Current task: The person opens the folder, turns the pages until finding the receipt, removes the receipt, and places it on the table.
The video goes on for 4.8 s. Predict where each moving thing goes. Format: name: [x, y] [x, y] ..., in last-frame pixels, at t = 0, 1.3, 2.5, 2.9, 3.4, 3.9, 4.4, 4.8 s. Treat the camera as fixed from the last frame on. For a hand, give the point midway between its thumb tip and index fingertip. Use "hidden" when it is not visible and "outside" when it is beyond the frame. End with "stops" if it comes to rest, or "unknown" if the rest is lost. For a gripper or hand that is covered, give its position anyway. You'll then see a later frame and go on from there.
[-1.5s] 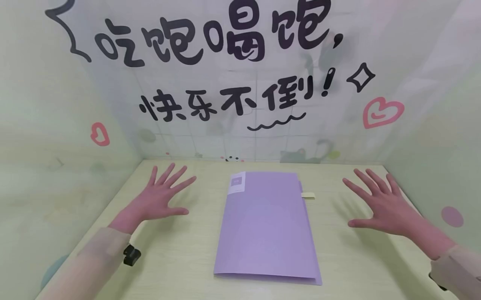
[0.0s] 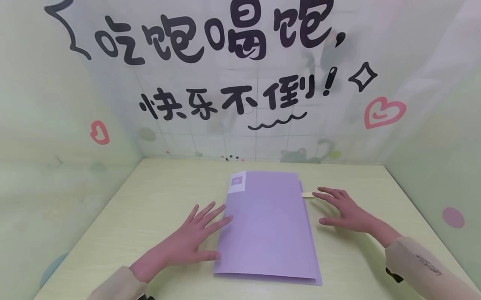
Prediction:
left hand: [220, 236] [241, 248] [250, 264] [249, 262] [243, 260] [234, 258] [226, 254] [219, 251]
right hand: [309, 207] [299, 209] [298, 209] [299, 209] [299, 209] [297, 209] stops

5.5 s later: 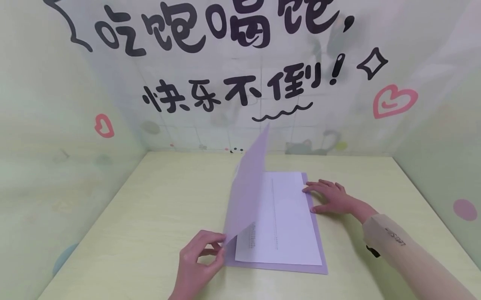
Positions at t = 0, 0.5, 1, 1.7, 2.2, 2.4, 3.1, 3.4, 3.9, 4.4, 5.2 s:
purple folder: [262, 212] [254, 213] [248, 213] [236, 212] [232, 212] stops
left hand: [216, 245] [199, 231] [195, 232] [155, 225] [132, 222] [125, 222] [126, 230] [128, 236] [133, 241] [135, 242] [144, 241]

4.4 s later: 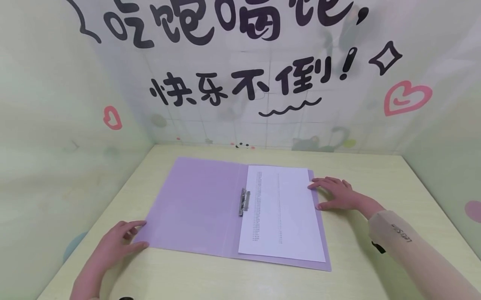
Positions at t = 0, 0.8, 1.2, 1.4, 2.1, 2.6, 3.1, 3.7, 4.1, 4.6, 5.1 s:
left hand: [141, 234] [150, 233] stops
right hand: [306, 198] [306, 198] [305, 188] [307, 177] [302, 186] [301, 187] [301, 187] [299, 182] [300, 176] [300, 179] [294, 169]

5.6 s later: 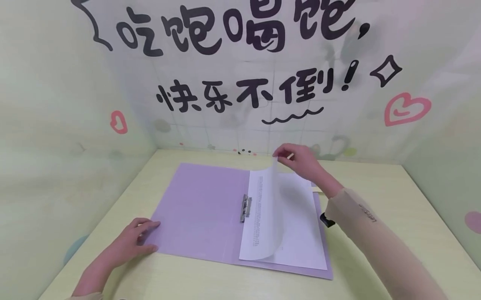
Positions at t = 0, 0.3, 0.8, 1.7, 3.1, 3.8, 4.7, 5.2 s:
white printed sheet: [267, 211] [255, 209] [232, 202] [216, 214] [219, 215] [218, 215] [218, 215] [222, 211]
left hand: [153, 236] [153, 236] [154, 235] [153, 236] [183, 232] [186, 236] stops
right hand: [269, 157] [252, 152] [223, 151] [200, 181] [200, 191] [198, 194] [197, 195] [212, 168]

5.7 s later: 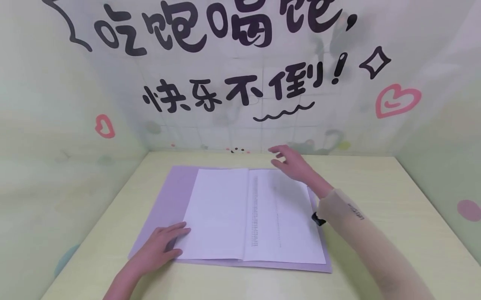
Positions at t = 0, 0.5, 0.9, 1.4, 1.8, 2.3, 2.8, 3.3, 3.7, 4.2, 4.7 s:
right hand: [263, 155] [291, 168] [297, 180] [298, 189] [298, 187] [300, 188] [301, 186] [300, 187] [298, 185] [296, 186] [290, 176]

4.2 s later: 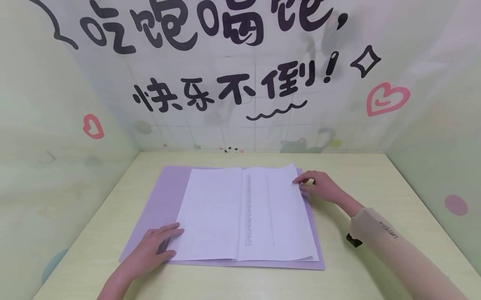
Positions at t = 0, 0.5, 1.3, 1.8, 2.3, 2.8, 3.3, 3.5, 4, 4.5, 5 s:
white printed sheet: [275, 212] [274, 210] [254, 211] [235, 207] [226, 204] [211, 211] [207, 212] stops
right hand: [290, 185] [283, 175] [251, 154] [229, 148] [208, 152] [188, 163] [183, 175] [183, 179] [183, 189] [184, 194] [185, 196]

